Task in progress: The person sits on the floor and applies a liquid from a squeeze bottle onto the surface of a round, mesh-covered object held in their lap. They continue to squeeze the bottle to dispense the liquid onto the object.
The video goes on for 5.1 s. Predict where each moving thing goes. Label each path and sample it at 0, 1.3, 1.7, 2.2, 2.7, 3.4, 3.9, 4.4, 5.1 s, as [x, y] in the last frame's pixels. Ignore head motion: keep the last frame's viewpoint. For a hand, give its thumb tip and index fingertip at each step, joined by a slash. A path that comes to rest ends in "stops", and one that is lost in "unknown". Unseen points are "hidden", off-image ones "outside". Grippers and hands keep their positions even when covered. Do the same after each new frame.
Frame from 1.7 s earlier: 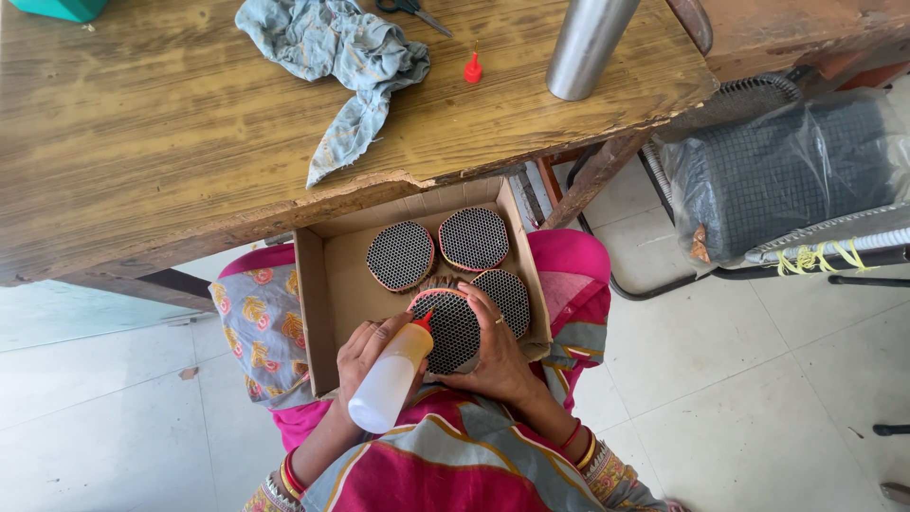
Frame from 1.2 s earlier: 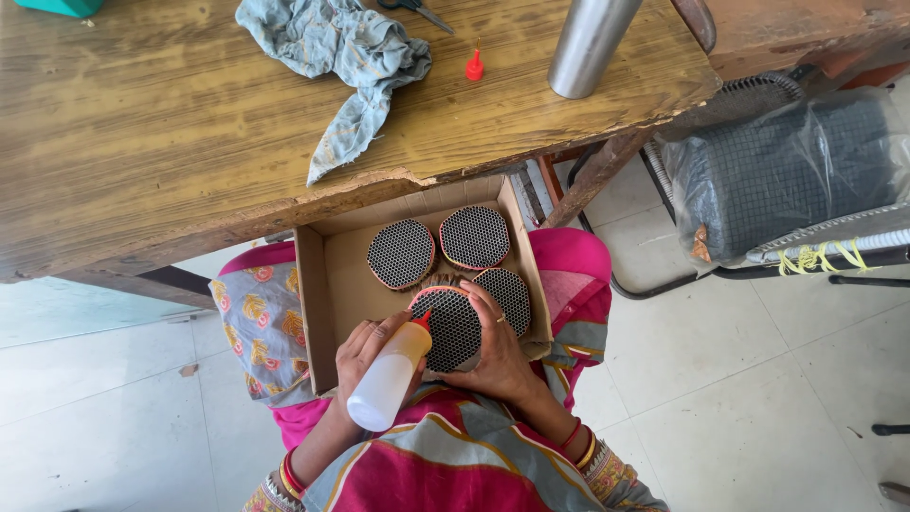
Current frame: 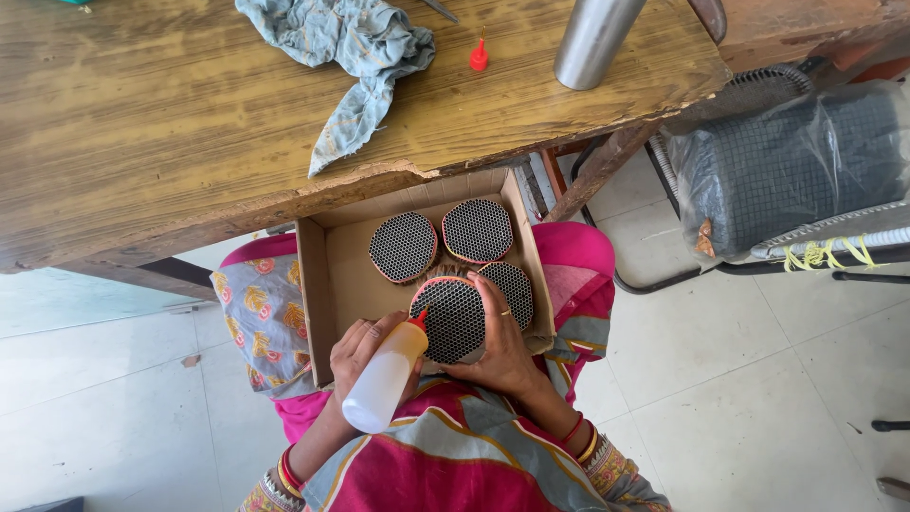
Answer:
squeeze bottle with red nozzle: [385, 374] [387, 379] [382, 382] [377, 387] [376, 388] [369, 390] [406, 371] [406, 374] [404, 378]
left hand: [418, 354]/[403, 319] [418, 355]/[402, 318] [415, 357]/[403, 334] [413, 360]/[394, 325] [411, 361]/[389, 322] [408, 367]/[388, 325] [440, 351]/[423, 303] [438, 353]/[422, 305] [438, 353]/[420, 311]
right hand: [441, 364]/[478, 276] [438, 365]/[478, 284] [441, 364]/[480, 283] [440, 361]/[483, 281] [439, 362]/[484, 282] [439, 363]/[485, 282] [442, 374]/[471, 299] stops

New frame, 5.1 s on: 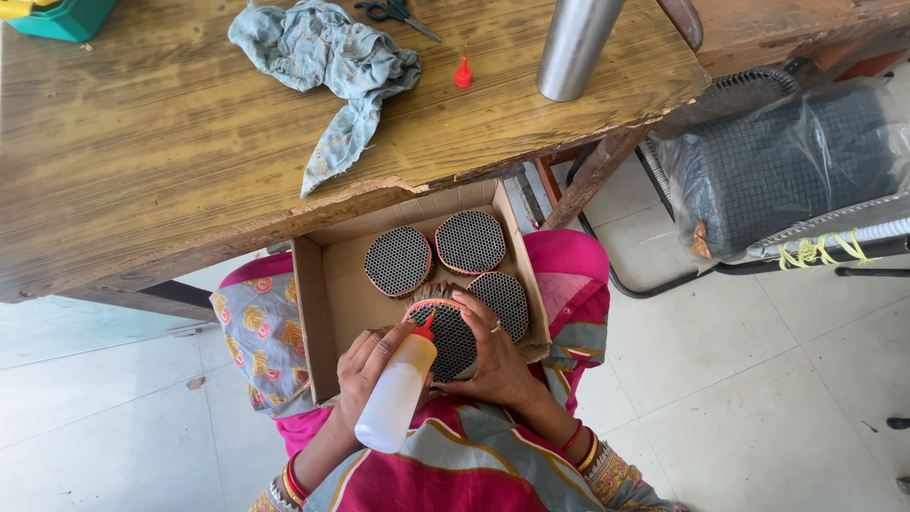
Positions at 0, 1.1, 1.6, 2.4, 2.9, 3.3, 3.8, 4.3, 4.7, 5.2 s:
squeeze bottle with red nozzle: [395, 390] [391, 391] [387, 389] [387, 387] [386, 387] [382, 391] [378, 392] [376, 396] stops
left hand: [428, 364]/[409, 322] [425, 367]/[404, 324] [422, 366]/[401, 323] [419, 364]/[399, 322] [417, 364]/[397, 323] [413, 365]/[394, 326] [413, 367]/[390, 325] [410, 370]/[387, 328] stops

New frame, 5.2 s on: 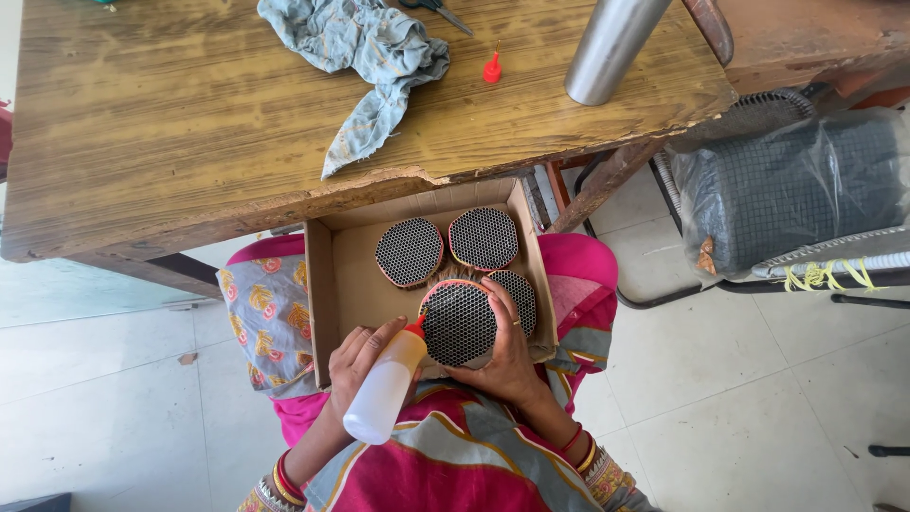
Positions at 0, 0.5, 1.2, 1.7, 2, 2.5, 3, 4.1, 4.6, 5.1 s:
squeeze bottle with red nozzle: [384, 384] [382, 382] [410, 365] [409, 367] [406, 374] [404, 375] [402, 374] [398, 376] stops
left hand: [420, 363]/[399, 318] [418, 364]/[399, 321] [445, 348]/[426, 299] [442, 346]/[429, 315] [440, 352]/[422, 307] [438, 352]/[419, 309] [438, 354]/[419, 309] [430, 351]/[412, 310] stops

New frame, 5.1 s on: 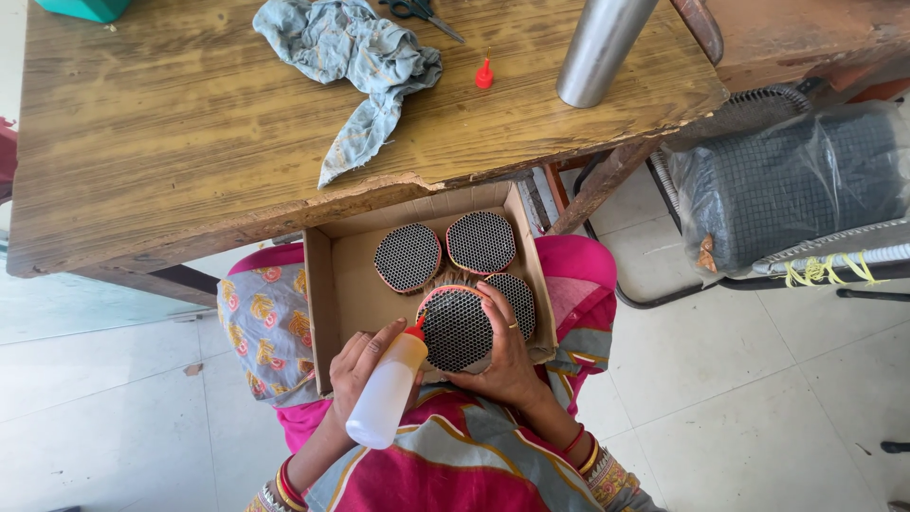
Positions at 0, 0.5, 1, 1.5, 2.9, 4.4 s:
squeeze bottle with red nozzle: [387, 387] [387, 387] [392, 383] [366, 389] [381, 394] [380, 399]
left hand: [421, 363]/[398, 321] [421, 366]/[401, 320] [423, 362]/[407, 320] [403, 370]/[388, 333] [414, 371]/[394, 325] [409, 374]/[392, 331]

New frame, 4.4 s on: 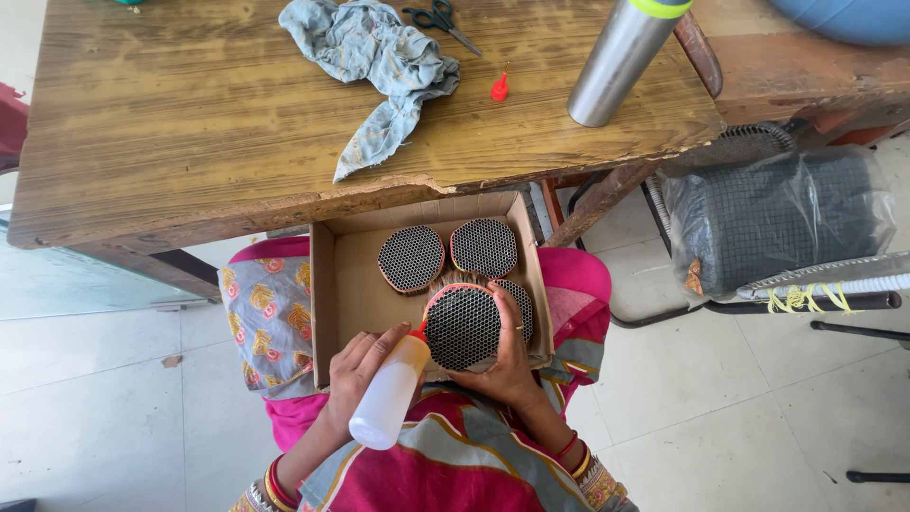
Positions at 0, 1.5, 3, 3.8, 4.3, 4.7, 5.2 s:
squeeze bottle with red nozzle: [390, 388] [407, 368] [396, 378] [399, 371] [399, 373] [396, 375] [394, 378]
left hand: [418, 366]/[405, 323] [436, 349]/[420, 303] [430, 356]/[411, 312] [431, 350]/[415, 312] [432, 353]/[417, 315] [427, 353]/[411, 311] [427, 356]/[409, 312]
right hand: [446, 369]/[500, 292] [444, 375]/[481, 305] [447, 377]/[483, 304] [447, 376]/[484, 303] stops

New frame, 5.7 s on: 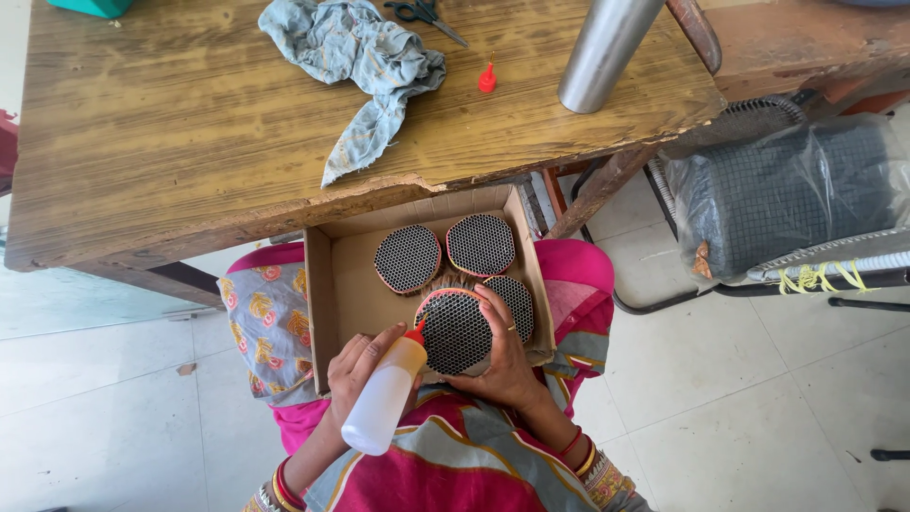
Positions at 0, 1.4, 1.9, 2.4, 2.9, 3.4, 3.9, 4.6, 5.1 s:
squeeze bottle with red nozzle: [384, 391] [387, 372] [359, 316] [373, 324] [401, 325] [428, 334] [433, 343] [440, 341] [444, 344]
round mesh-topped bundle with orange rim: [452, 331] [462, 329] [491, 305] [505, 294] [505, 297] [502, 302] stops
left hand: [419, 368]/[398, 325] [429, 355]/[414, 314] [379, 308]/[402, 286] [394, 315]/[414, 293] [439, 318]/[439, 283] [466, 323]/[451, 289] [469, 329]/[447, 281] stops
right hand: [443, 376]/[482, 303] [446, 376]/[497, 296] [457, 343]/[547, 282] [464, 321]/[566, 283] [465, 322]/[561, 288] [461, 330]/[550, 287] [462, 331]/[540, 291] stops

